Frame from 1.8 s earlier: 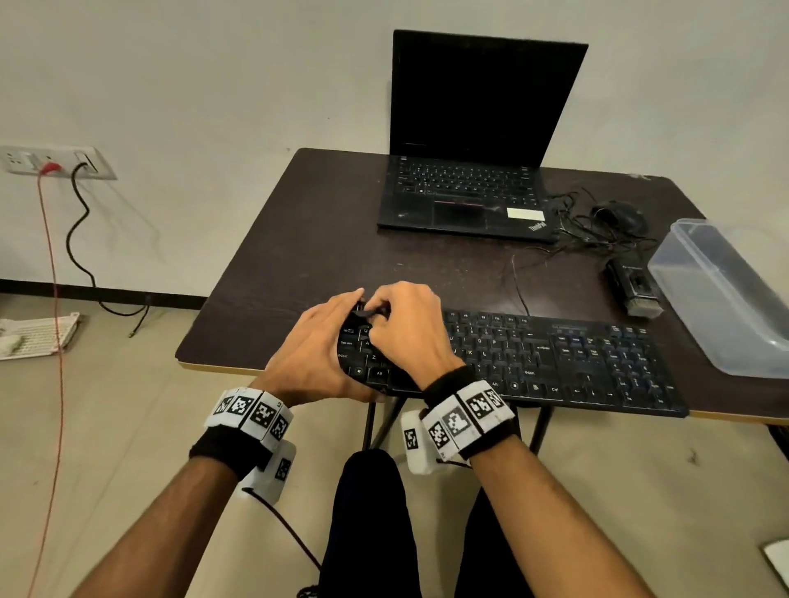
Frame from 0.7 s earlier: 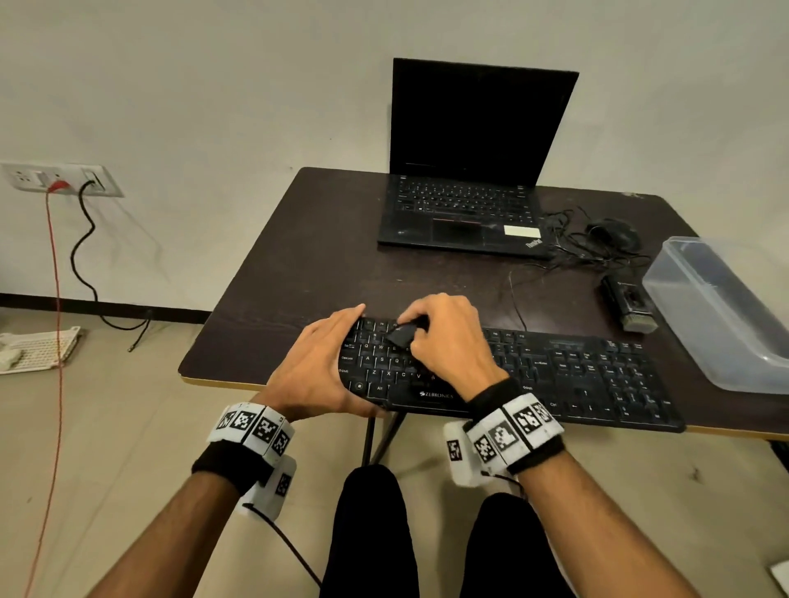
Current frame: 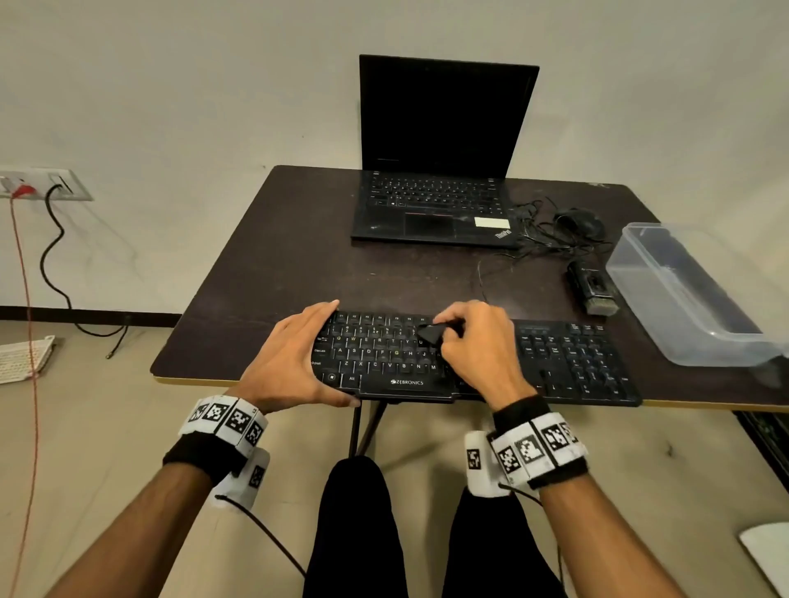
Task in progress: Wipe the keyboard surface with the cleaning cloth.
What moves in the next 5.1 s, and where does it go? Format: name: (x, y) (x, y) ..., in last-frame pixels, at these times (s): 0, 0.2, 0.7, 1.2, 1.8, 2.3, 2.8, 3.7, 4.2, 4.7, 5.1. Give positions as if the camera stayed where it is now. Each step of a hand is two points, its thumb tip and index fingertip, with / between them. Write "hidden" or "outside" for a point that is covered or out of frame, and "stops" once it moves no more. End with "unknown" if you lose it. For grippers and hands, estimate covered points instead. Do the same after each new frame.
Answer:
black cleaning cloth: (438, 332) (376, 339) (378, 345) (366, 350) (437, 370) (403, 383) (441, 387) (410, 362) (375, 354) (391, 344) (370, 336)
left hand: (358, 405)/(337, 302) (358, 406)/(337, 301) (357, 404)/(339, 303) (352, 405)/(337, 306) (351, 403)/(338, 305) (350, 402)/(339, 306) (351, 403)/(337, 307) (378, 408)/(361, 309) stops
right hand: (452, 334)/(430, 324) (383, 337)/(368, 329) (382, 349)/(372, 342) (378, 352)/(363, 346) (443, 379)/(430, 372) (424, 395)/(409, 388) (452, 400)/(440, 389) (410, 374)/(410, 370) (373, 364)/(372, 362) (387, 349)/(388, 351) (369, 347)/(371, 346)

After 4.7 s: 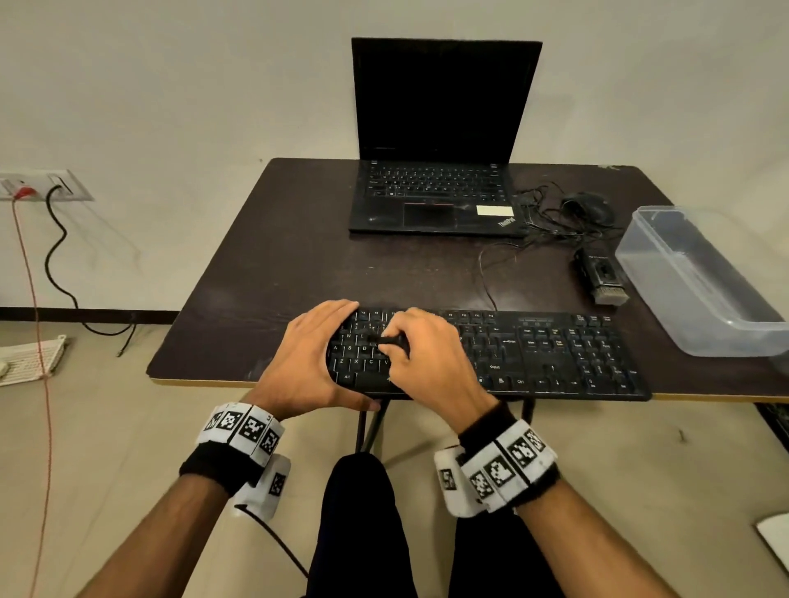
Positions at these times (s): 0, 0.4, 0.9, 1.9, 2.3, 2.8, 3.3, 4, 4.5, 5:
black cleaning cloth: (390, 340) (368, 332) (373, 321) (372, 308) (441, 310) (465, 320) (448, 331) (407, 349) (436, 370) (478, 383)
right hand: (386, 346)/(387, 348) (367, 344)/(369, 343) (368, 327)/(369, 327) (366, 314)/(362, 313) (444, 318)/(437, 318) (452, 321)/(450, 322) (430, 333)/(430, 334) (411, 351)/(407, 356) (428, 375)/(429, 379) (464, 388)/(463, 387)

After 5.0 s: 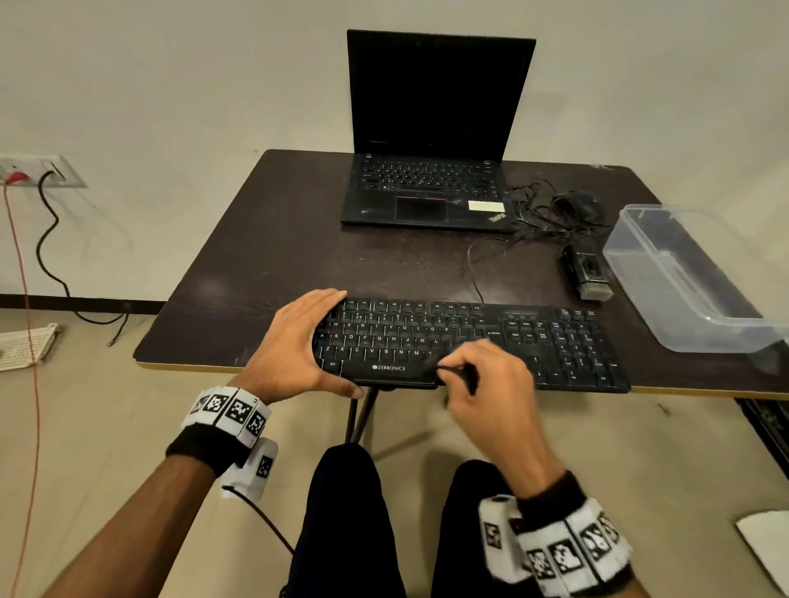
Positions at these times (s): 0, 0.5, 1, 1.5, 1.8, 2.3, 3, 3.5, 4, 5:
black cleaning cloth: (460, 372) (471, 368) (499, 370) (510, 363) (420, 351) (396, 357) (471, 338) (494, 328) (472, 328) (482, 320)
left hand: (360, 396)/(345, 293) (364, 398)/(347, 291) (417, 395)/(398, 293) (417, 394)/(396, 294) (415, 395)/(395, 296) (411, 386)/(394, 298) (416, 393)/(396, 291) stops
right hand: (446, 377)/(445, 376) (459, 370)/(457, 369) (489, 377)/(488, 375) (493, 366)/(494, 366) (413, 360)/(415, 358) (390, 364)/(393, 364) (464, 343)/(464, 344) (487, 332)/(486, 333) (469, 333)/(466, 334) (481, 321)/(476, 320)

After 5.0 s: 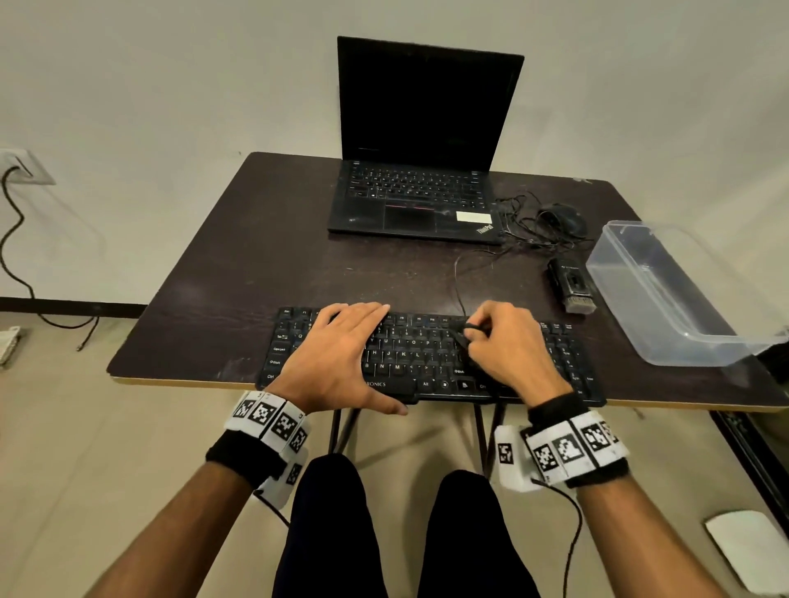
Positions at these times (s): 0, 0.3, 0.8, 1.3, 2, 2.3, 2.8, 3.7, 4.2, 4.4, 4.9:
black cleaning cloth: (471, 334) (476, 329) (383, 319) (454, 323) (426, 320) (381, 314) (455, 334) (463, 312) (407, 314) (464, 323) (464, 327)
left hand: (407, 410)/(385, 303) (406, 410)/(384, 302) (409, 405)/(376, 289) (408, 403)/(373, 285) (407, 403)/(372, 285) (409, 401)/(373, 286) (406, 403)/(365, 281) (407, 404)/(367, 282) (407, 404)/(366, 280) (407, 404)/(367, 282) (406, 402)/(375, 288)
right hand: (469, 335)/(465, 334) (464, 341)/(471, 330) (375, 341)/(384, 329) (456, 332)/(461, 336) (426, 330)/(431, 323) (387, 325)/(386, 327) (472, 330)/(462, 334) (463, 318)/(451, 312) (405, 321)/(399, 313) (460, 332)/(464, 326) (455, 333)/(462, 323)

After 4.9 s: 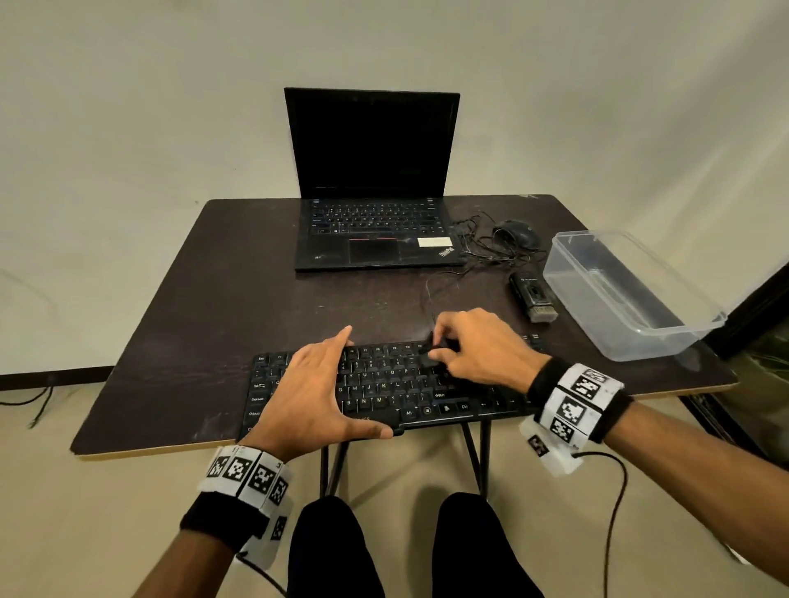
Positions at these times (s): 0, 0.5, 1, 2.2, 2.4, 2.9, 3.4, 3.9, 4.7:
black cleaning cloth: (439, 350) (430, 344) (416, 332) (456, 358) (417, 379) (397, 401) (409, 411) (437, 408) (472, 374)
left hand: (392, 434)/(348, 324) (433, 438)/(392, 327) (414, 437)/(377, 331) (412, 435)/(374, 333) (412, 436)/(374, 336) (397, 415)/(375, 339) (397, 423)/(372, 340) (408, 433)/(373, 341) (411, 434)/(374, 338)
right hand: (431, 356)/(437, 347) (419, 352)/(427, 351) (408, 338)/(416, 338) (442, 359)/(447, 359) (405, 381)/(409, 383) (386, 407)/(391, 404) (395, 417)/(401, 415) (420, 411)/(431, 411) (462, 381)/(468, 375)

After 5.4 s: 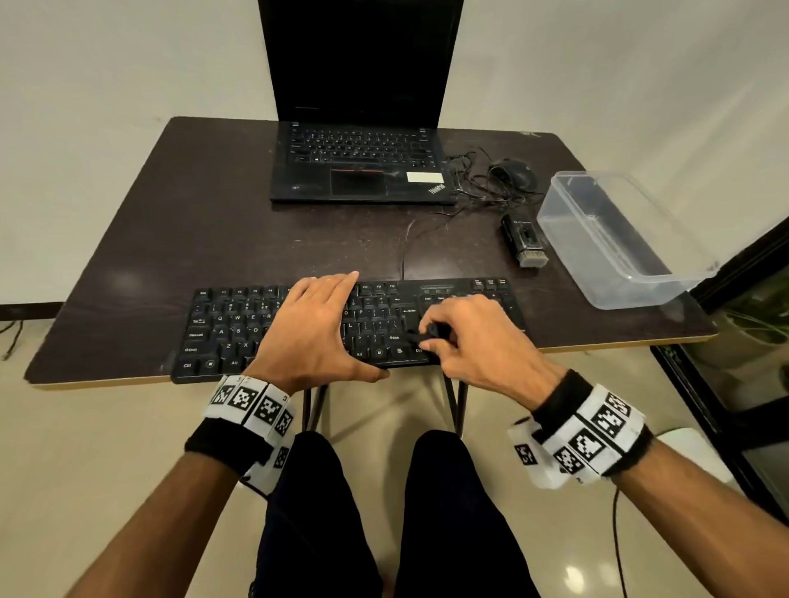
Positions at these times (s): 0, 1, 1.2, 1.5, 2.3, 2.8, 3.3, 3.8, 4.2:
black cleaning cloth: (430, 334) (459, 299) (430, 303) (435, 289) (390, 279) (385, 274) (476, 285) (498, 319) (520, 336)
left hand: (386, 373)/(350, 275) (387, 374)/(353, 278) (385, 374)/(353, 277) (386, 374)/(353, 276) (386, 372)/(355, 272) (385, 371)/(355, 271) (389, 373)/(358, 270) (416, 375)/(379, 267) (441, 366)/(395, 262)
right hand: (423, 341)/(423, 336) (442, 298)/(450, 298) (417, 306)/(425, 305) (420, 290)/(427, 290) (390, 291)/(385, 284) (384, 281)/(380, 276) (471, 291)/(474, 284) (474, 324)/(482, 323) (499, 332)/(514, 336)

